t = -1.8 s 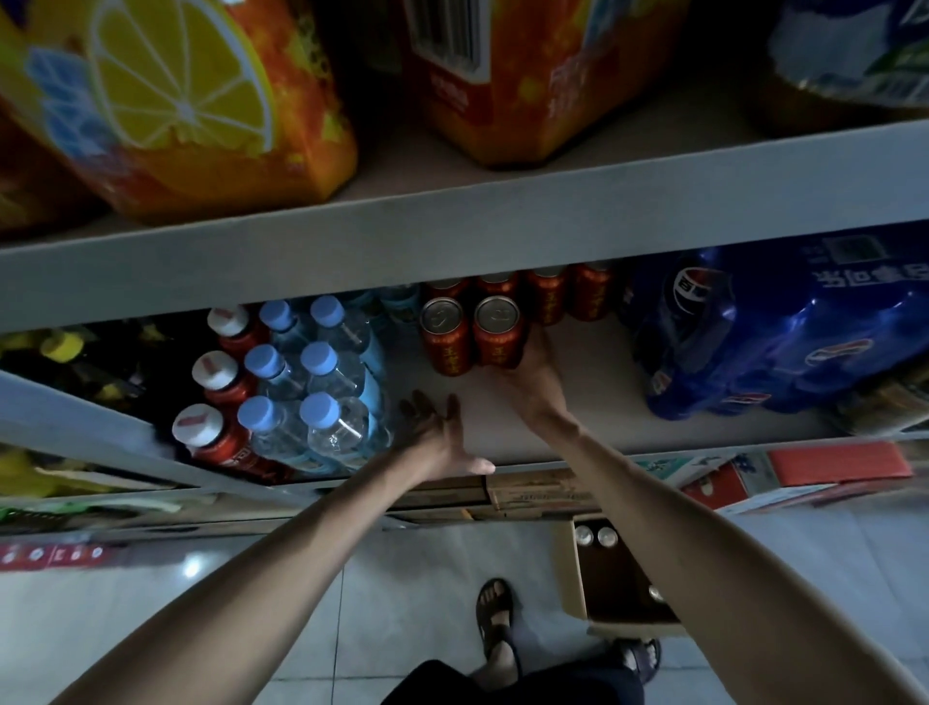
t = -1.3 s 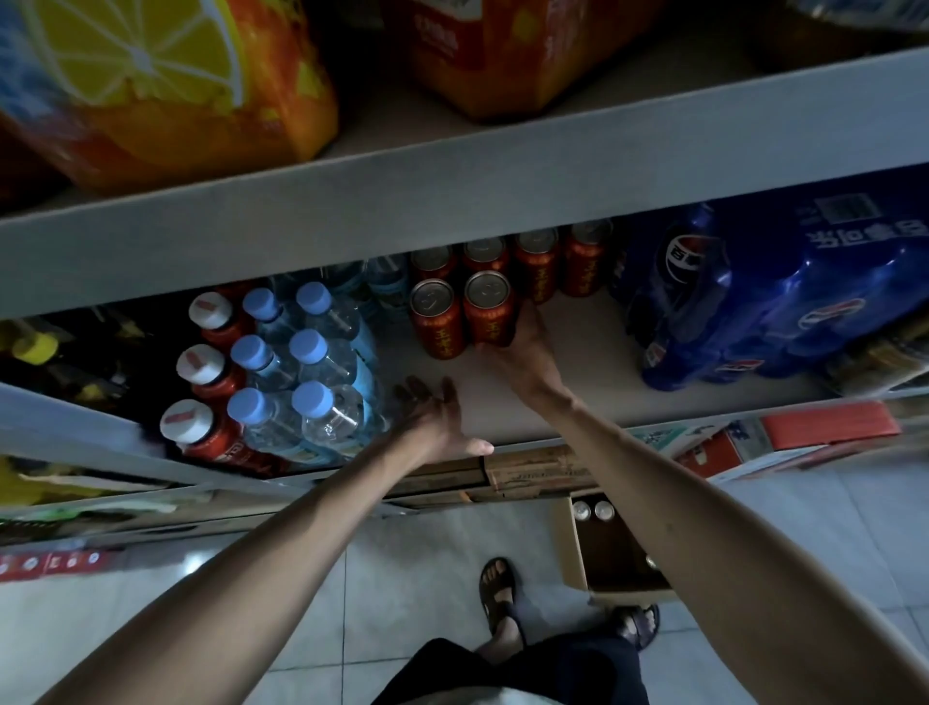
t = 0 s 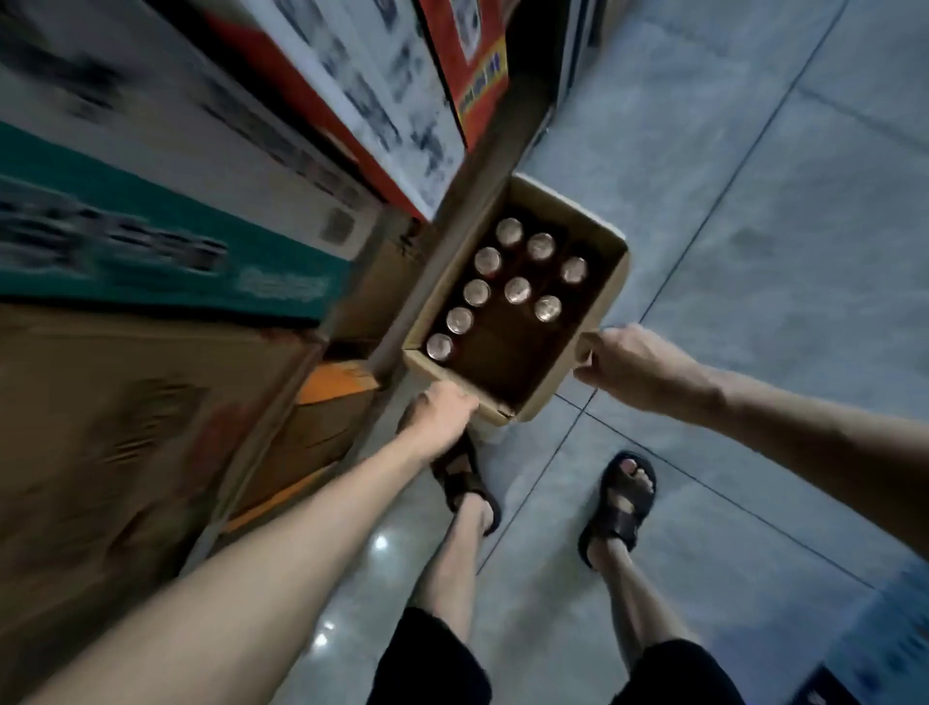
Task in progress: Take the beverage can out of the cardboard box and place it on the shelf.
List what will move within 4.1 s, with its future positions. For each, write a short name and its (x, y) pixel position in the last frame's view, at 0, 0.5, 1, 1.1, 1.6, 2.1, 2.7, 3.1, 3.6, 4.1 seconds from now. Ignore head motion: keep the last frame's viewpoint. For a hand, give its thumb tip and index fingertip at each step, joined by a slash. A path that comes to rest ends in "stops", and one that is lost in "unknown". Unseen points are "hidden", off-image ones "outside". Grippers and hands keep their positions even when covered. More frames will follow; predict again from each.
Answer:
red beverage can: (547, 310) (537, 315) (526, 320) (523, 321) hidden hidden hidden hidden hidden hidden
left hand: (478, 398)/(469, 414) (449, 379)/(436, 377) (469, 389)/(442, 377) (483, 389)/(447, 352) unknown

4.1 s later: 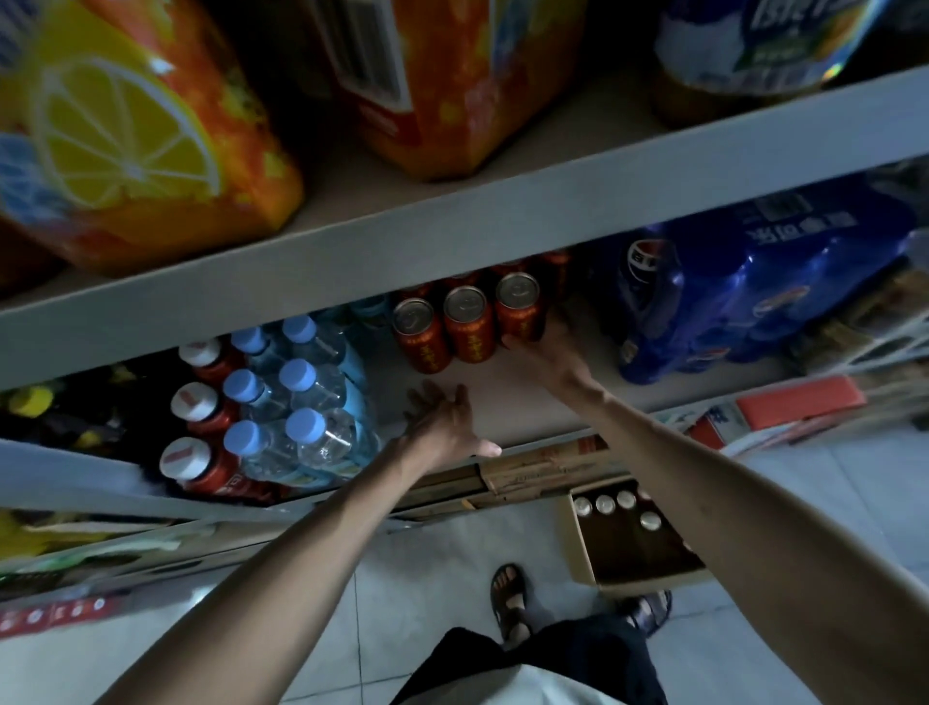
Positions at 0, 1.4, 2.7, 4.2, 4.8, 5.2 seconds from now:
red beverage can: (626, 500) (626, 500) (715, 536) (573, 378) (576, 322) (578, 321)
left hand: (499, 448)/(453, 380) (590, 530)/(565, 503) (706, 569)/(703, 511) (597, 440)/(559, 370) (511, 438)/(463, 375) (508, 454)/(467, 377)
right hand: (502, 339)/(522, 304) (637, 545)/(643, 525) (724, 543)/(734, 522) (540, 395)/(583, 371) (561, 337)/(595, 281) (583, 362)/(601, 352)

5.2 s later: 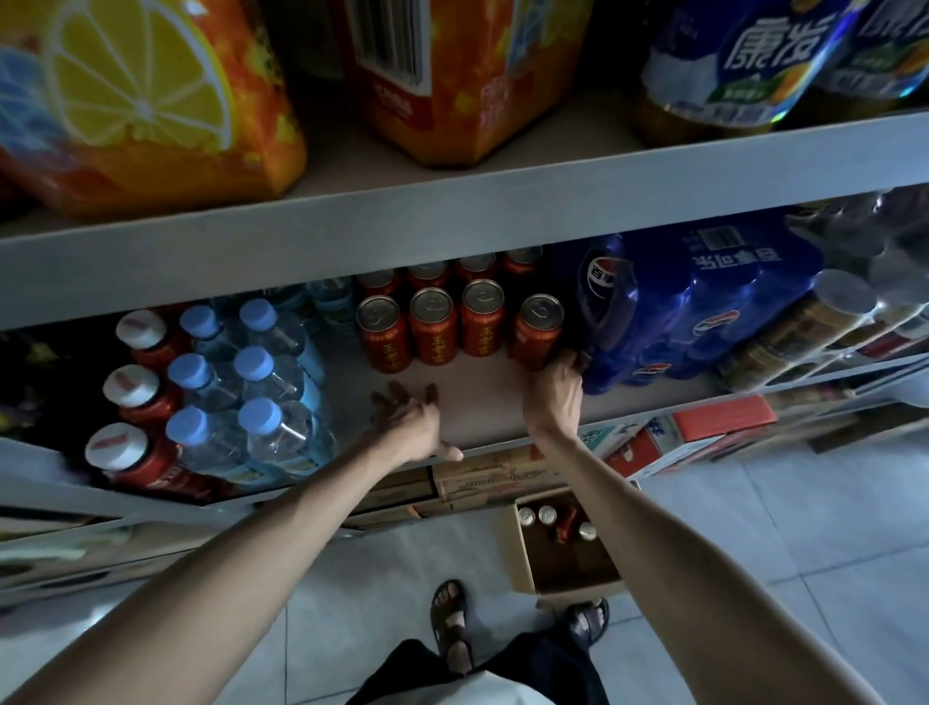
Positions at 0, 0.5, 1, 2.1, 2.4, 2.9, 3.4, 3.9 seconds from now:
red beverage can: (536, 330) (535, 309) (534, 308) hidden hidden hidden hidden hidden
red beverage can: (566, 523) (566, 523) (566, 523) (566, 523) (566, 523) (564, 524) (568, 557) (703, 589)
left hand: (464, 456)/(426, 378) (460, 455)/(428, 380) (459, 451)/(427, 380) (552, 568)/(539, 537) (525, 533)/(508, 499) (521, 525)/(505, 499) (536, 563)/(551, 532) (678, 602)/(711, 548)
right hand: (539, 369)/(557, 361) (526, 332)/(546, 336) (529, 345)/(541, 340) (602, 586)/(601, 597) (558, 535)/(562, 549) (553, 529)/(558, 538) (575, 549)/(568, 566) (708, 552)/(702, 570)

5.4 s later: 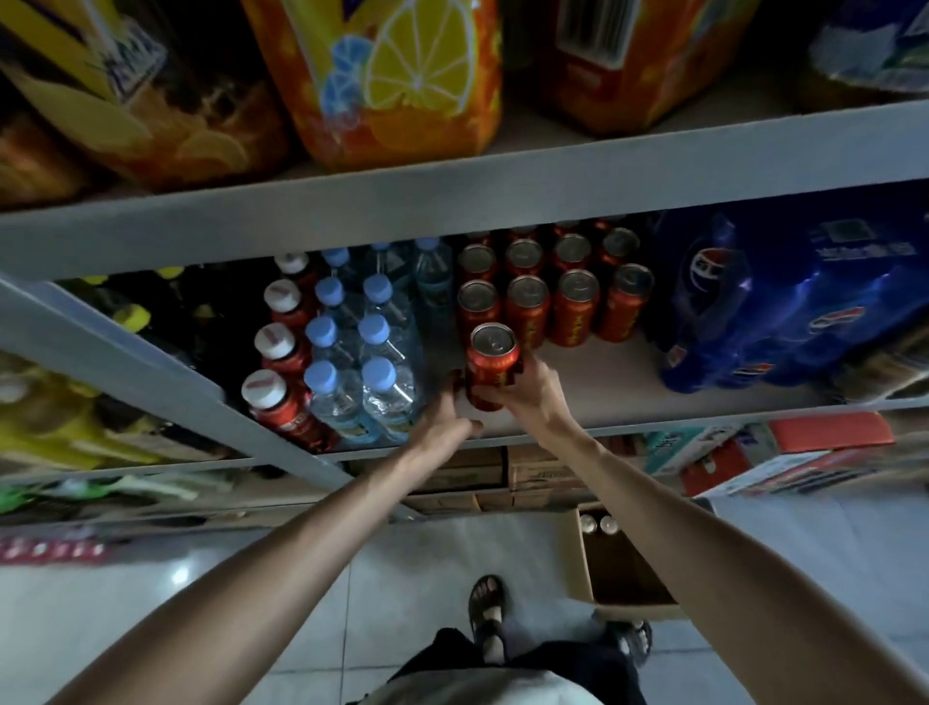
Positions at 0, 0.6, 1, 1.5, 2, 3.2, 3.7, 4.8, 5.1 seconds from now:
red beverage can: hidden hidden hidden hidden hidden (650, 555) (707, 583) (737, 507) (654, 440)
left hand: (492, 431)/(461, 372) (471, 434)/(456, 370) (464, 430)/(459, 369) (476, 420)/(476, 389) (682, 562)/(689, 559) (583, 546)/(569, 534) (688, 593)/(685, 550) (712, 553)/(719, 505) (652, 508)/(634, 453)
right hand: (477, 395)/(499, 354) (465, 392)/(499, 351) (467, 389)/(499, 347) (527, 415)/(539, 383) (747, 610)/(733, 589) (644, 556)/(658, 542) (722, 582)/(722, 579) (753, 479)/(747, 479) (633, 448)/(638, 424)

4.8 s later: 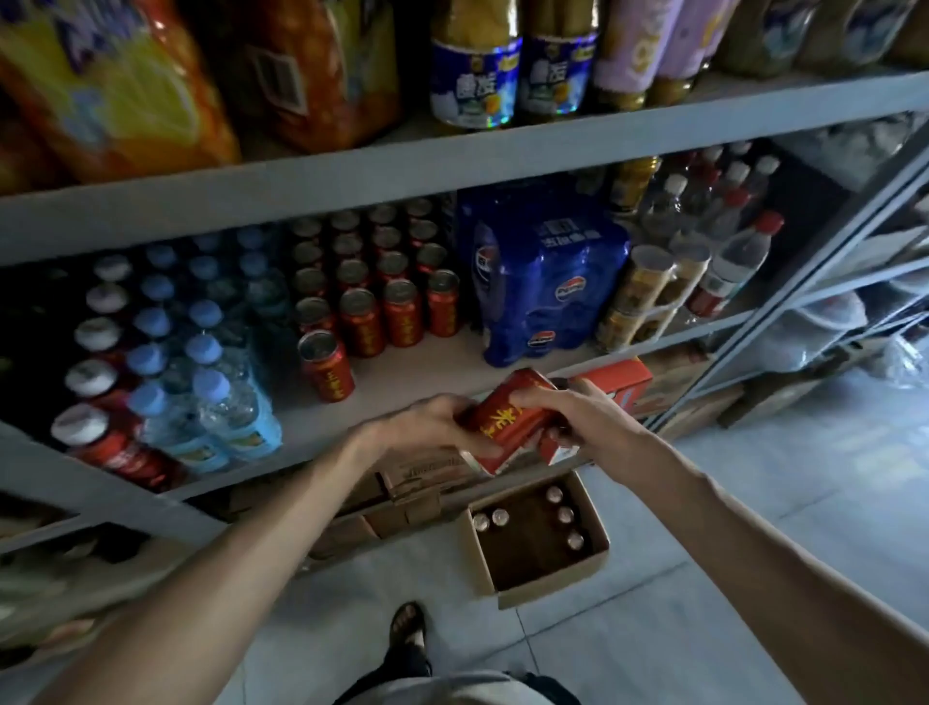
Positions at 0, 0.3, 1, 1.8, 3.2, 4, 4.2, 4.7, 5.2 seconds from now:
red beverage can: (508, 420) (453, 390) (382, 356) (371, 351) hidden hidden hidden (369, 353) (369, 353)
red beverage can: (499, 517) (499, 517) (499, 517) (499, 517) (499, 517) (515, 532) (533, 541) (608, 495) (516, 470)
left hand: (495, 457)/(504, 426) (457, 440)/(444, 405) (358, 436)/(312, 402) (360, 440)/(323, 406) (507, 552)/(493, 531) (481, 543)/(469, 507) (502, 552)/(493, 515) (569, 536)/(578, 498) (517, 516)/(504, 449)
right hand: (508, 394)/(519, 403) (433, 396)/(444, 382) (369, 385)/(384, 340) (354, 383)/(378, 335) (534, 566)/(541, 542) (507, 541)/(519, 523) (526, 546)/(538, 530) (614, 519)/(607, 477) (539, 472)/(529, 437)

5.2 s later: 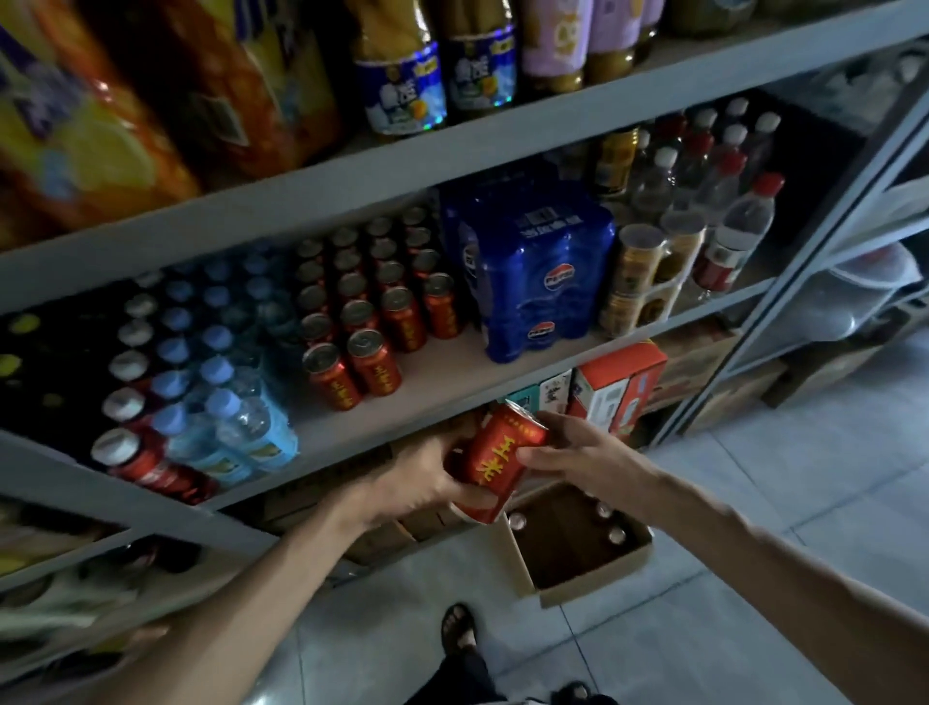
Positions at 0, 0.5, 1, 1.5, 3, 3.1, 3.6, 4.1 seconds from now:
red beverage can: (498, 461) (407, 387) (411, 342) (408, 344) (417, 344) (417, 344) hidden hidden
left hand: (502, 506)/(496, 443) (428, 435)/(408, 400) (381, 428)/(314, 404) (379, 423)/(335, 421) (420, 443)/(421, 429) (486, 481)/(487, 473) (538, 526)/(541, 520) (512, 524)/(497, 502)
right hand: (523, 462)/(518, 429) (392, 425)/(411, 393) (408, 377)/(426, 330) (403, 380)/(422, 340) (534, 459)/(529, 450) (571, 496)/(563, 491) (601, 551)/(599, 539) (518, 530)/(514, 510)

